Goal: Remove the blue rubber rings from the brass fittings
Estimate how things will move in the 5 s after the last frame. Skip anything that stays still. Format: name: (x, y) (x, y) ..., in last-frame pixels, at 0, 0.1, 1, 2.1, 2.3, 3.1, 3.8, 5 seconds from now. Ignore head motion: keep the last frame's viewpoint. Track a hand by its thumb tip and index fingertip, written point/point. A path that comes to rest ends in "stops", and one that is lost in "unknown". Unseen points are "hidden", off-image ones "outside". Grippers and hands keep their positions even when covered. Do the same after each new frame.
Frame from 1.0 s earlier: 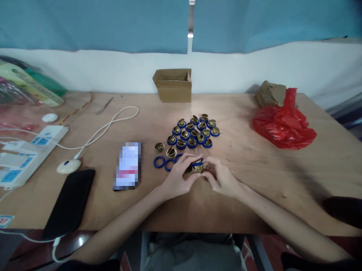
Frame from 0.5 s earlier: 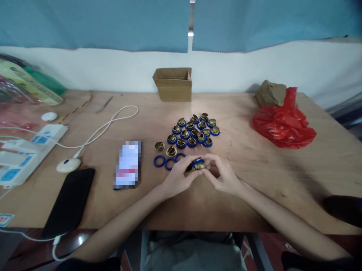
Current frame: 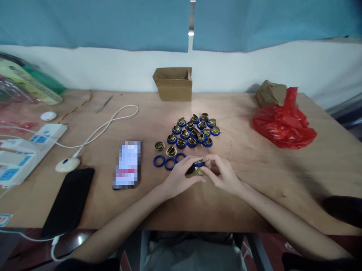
brass fitting: (199, 167) (199, 167) (196, 160) (202, 164) (202, 164) (204, 160) (208, 155) (199, 164)
left hand: (207, 179)/(206, 161) (207, 179)/(206, 161) (199, 170)/(201, 157) (201, 170)/(201, 159) (201, 171)/(199, 161) (199, 167)/(195, 166) (199, 166)/(201, 157) (201, 170)/(207, 159)
right hand: (202, 168)/(203, 163) (203, 167)/(202, 163) (209, 168)/(206, 161) (205, 165)/(209, 167) (205, 165)/(209, 168) (205, 163)/(211, 167) (204, 160)/(215, 161) (202, 167)/(207, 175)

